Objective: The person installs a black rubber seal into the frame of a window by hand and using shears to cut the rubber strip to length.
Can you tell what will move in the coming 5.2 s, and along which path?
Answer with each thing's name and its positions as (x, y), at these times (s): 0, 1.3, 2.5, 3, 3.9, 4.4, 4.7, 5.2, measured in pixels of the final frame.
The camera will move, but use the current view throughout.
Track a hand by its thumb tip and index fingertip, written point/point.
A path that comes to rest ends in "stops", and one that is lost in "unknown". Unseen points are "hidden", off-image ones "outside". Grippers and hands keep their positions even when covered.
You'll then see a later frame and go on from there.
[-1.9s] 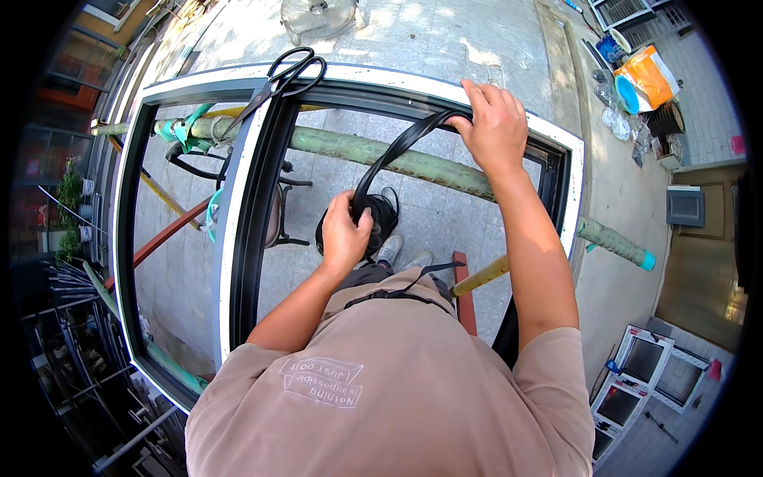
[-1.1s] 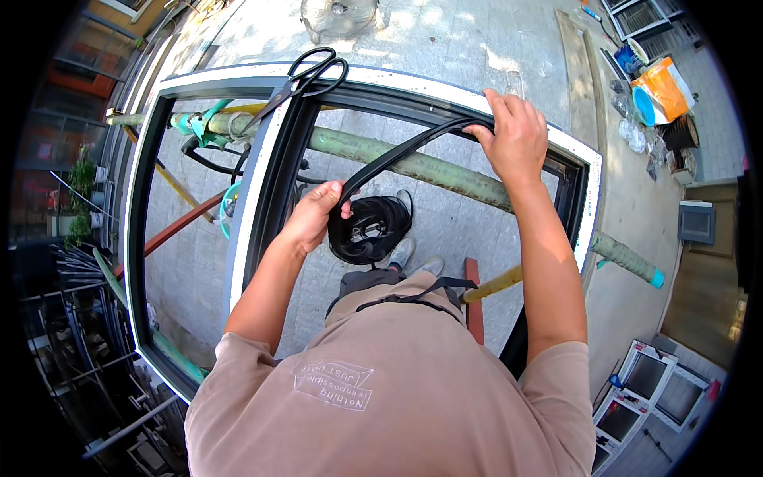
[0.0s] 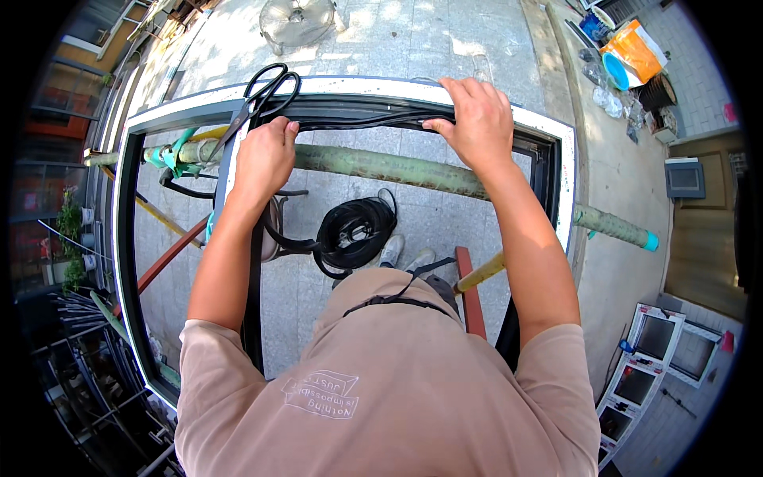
black rubber seal strip: (340, 124) (335, 113) (337, 109) (342, 107) (344, 104) (342, 105) (335, 104) (329, 106)
left hand: (296, 124)/(286, 136) (308, 117)/(305, 135) (312, 110)/(306, 124) (313, 109)/(309, 122) (310, 109)/(307, 126) (310, 108)/(306, 125) stops
right hand: (430, 126)/(444, 84) (401, 120)/(424, 81) (408, 111)/(428, 76) (423, 116)/(434, 78) (485, 128)/(504, 93) (480, 123)/(504, 93) (432, 151)/(437, 136) (427, 149)/(432, 147)

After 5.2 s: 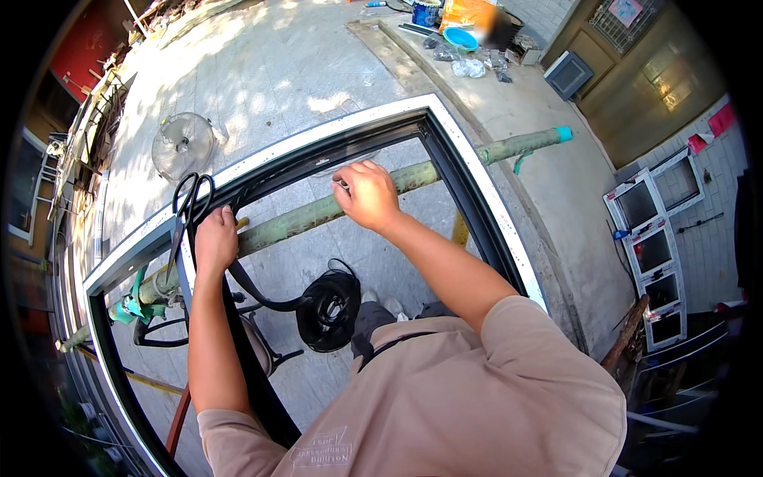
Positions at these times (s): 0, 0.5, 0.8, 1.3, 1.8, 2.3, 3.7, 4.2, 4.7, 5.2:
left hand: (226, 206)/(229, 225) (226, 206)/(229, 224) (227, 204)/(230, 222) (236, 195)/(237, 208) (235, 193)/(240, 206) (235, 192)/(242, 203) (237, 195)/(243, 208) (239, 199)/(244, 216) (233, 207)/(237, 225) (235, 204)/(239, 222)
right hand: (336, 186)/(339, 183) (336, 187)/(339, 184) (338, 184)/(341, 184) (380, 158)/(382, 141) (439, 119)/(458, 87) (442, 116)/(461, 90) (442, 127)/(457, 87) (361, 136)/(353, 90) (287, 183)/(274, 141) (281, 183)/(271, 146)

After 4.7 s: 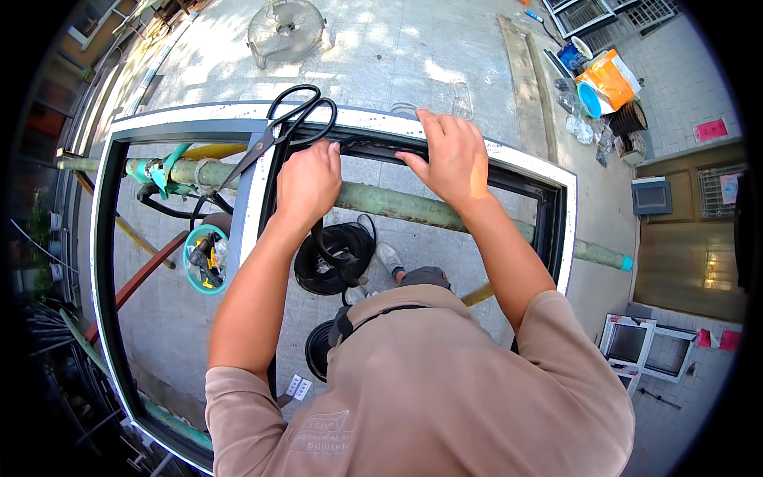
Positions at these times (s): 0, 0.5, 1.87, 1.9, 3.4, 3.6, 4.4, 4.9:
large black shears: (274, 135) (274, 135) (274, 135) (274, 135) (274, 135) (272, 134) (336, 125) (335, 123)
left hand: (336, 145)/(325, 162) (338, 142)/(329, 159) (340, 132)/(337, 145) (339, 131)/(336, 143) (342, 132)/(339, 146) (339, 134)/(336, 152) (337, 137)/(335, 140) (334, 136)/(330, 146)
right hand: (405, 157)/(421, 111) (400, 154)/(415, 114) (359, 143)/(374, 113) (359, 143)/(373, 113) (367, 131)/(362, 94) (315, 122)/(296, 101) (358, 148)/(367, 104) (352, 141)/(361, 110)

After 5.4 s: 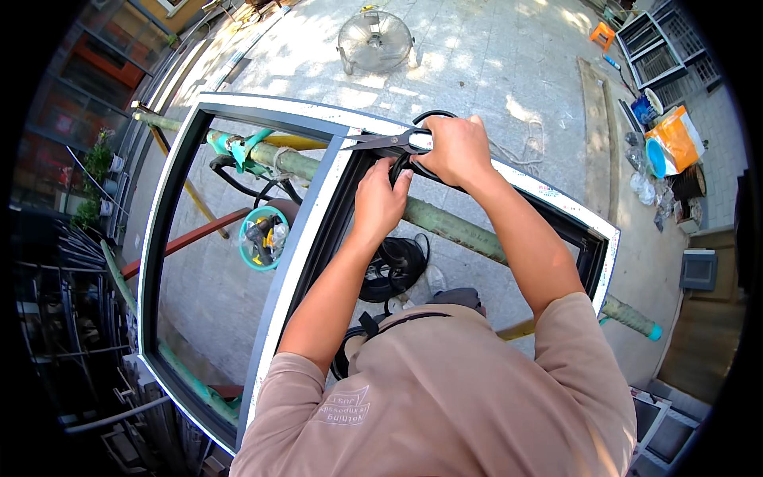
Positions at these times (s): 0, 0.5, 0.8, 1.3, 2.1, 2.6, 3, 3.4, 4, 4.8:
large black shears: (403, 141) (404, 137) (405, 135) (403, 134) (402, 134) (402, 120) (402, 119) (414, 108) (372, 240) (354, 227)
black rubber seal strip: (397, 169) (379, 203) (366, 202) (356, 170) (356, 145) (358, 144) (359, 143) (359, 144) (358, 160) (360, 160)
left hand: (407, 173)/(395, 164) (369, 247)/(366, 244) (347, 229)/(369, 235) (354, 182)/(341, 167) (353, 142)/(341, 141) (347, 145)/(336, 145) (345, 146)/(335, 147) (342, 147)/(332, 150) (340, 159)/(337, 168) (337, 158)/(330, 171)
right hand: (418, 159)/(427, 138) (418, 157)/(427, 137) (416, 157)/(427, 136) (415, 155)/(428, 140) (408, 155)/(429, 141) (401, 146)/(429, 134) (401, 147)/(429, 133) (405, 129)/(438, 117) (371, 252)/(381, 275) (351, 231)/(353, 252)

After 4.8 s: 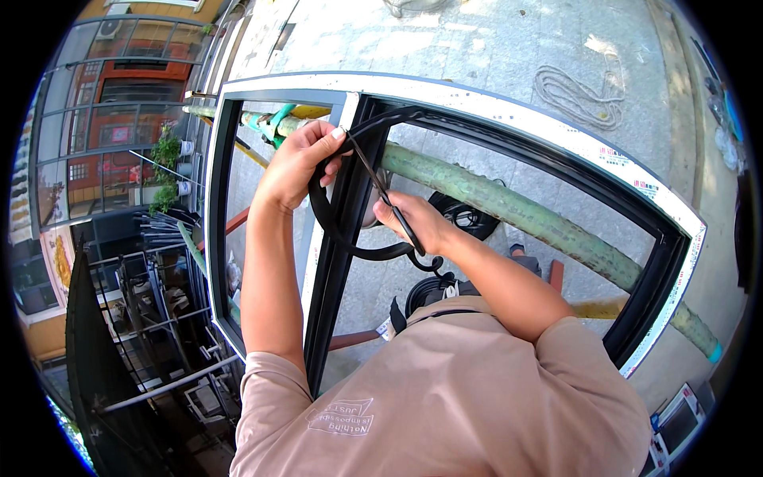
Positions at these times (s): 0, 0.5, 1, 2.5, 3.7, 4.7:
large black shears: (384, 196) (380, 186) (377, 186) (427, 140) (490, 103) (509, 32)
black rubber seal strip: (364, 128) (363, 130) (362, 134) (375, 124) (375, 124) (402, 121)
left hand: (341, 129)/(340, 142) (338, 129)/(342, 148) (343, 133)/(343, 150) (366, 208)/(344, 176) (403, 147)/(414, 141) (389, 112)/(418, 123)
right hand: (371, 205)/(386, 222) (368, 194)/(376, 208) (367, 195)/(376, 206) (405, 175)/(424, 185) (467, 142)/(472, 141) (508, 29)/(500, 77)

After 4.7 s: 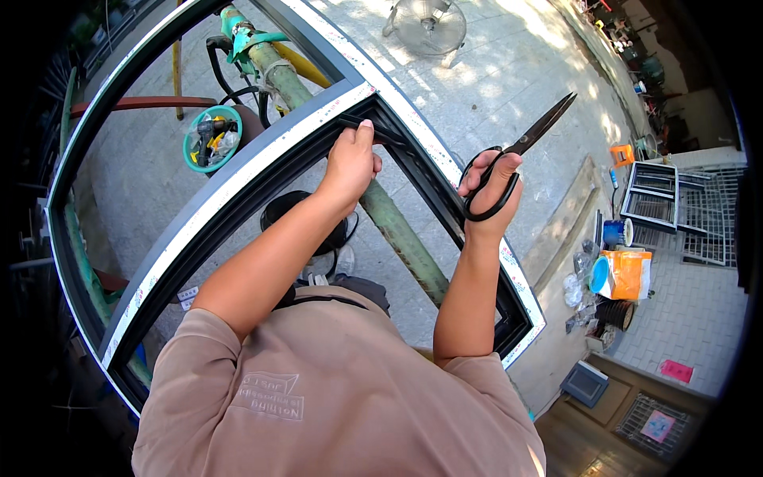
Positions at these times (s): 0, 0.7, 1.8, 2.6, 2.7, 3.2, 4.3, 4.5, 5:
large black shears: (513, 151) (512, 147) (514, 148) (516, 150) (515, 150) (513, 148) (482, 148) (457, 137) (443, 134)
black rubber seal strip: (379, 135) (387, 131) (398, 146) (387, 146) (388, 147) (391, 135) (409, 115) (410, 111) (416, 109)
left hand: (368, 117)/(377, 142) (381, 112)/(380, 145) (394, 116)/(396, 144) (379, 125)/(388, 131) (382, 127)/(389, 132) (393, 125)/(384, 130) (415, 122)/(419, 111) (410, 115)/(407, 121) (415, 117)/(402, 120)
right hand: (519, 154)/(475, 165) (529, 152)/(475, 161) (532, 152)/(481, 161) (531, 155)/(478, 163) (530, 155)/(477, 162) (530, 154)/(478, 162) (453, 153)/(475, 167) (427, 167)/(473, 167) (413, 165)/(463, 165)

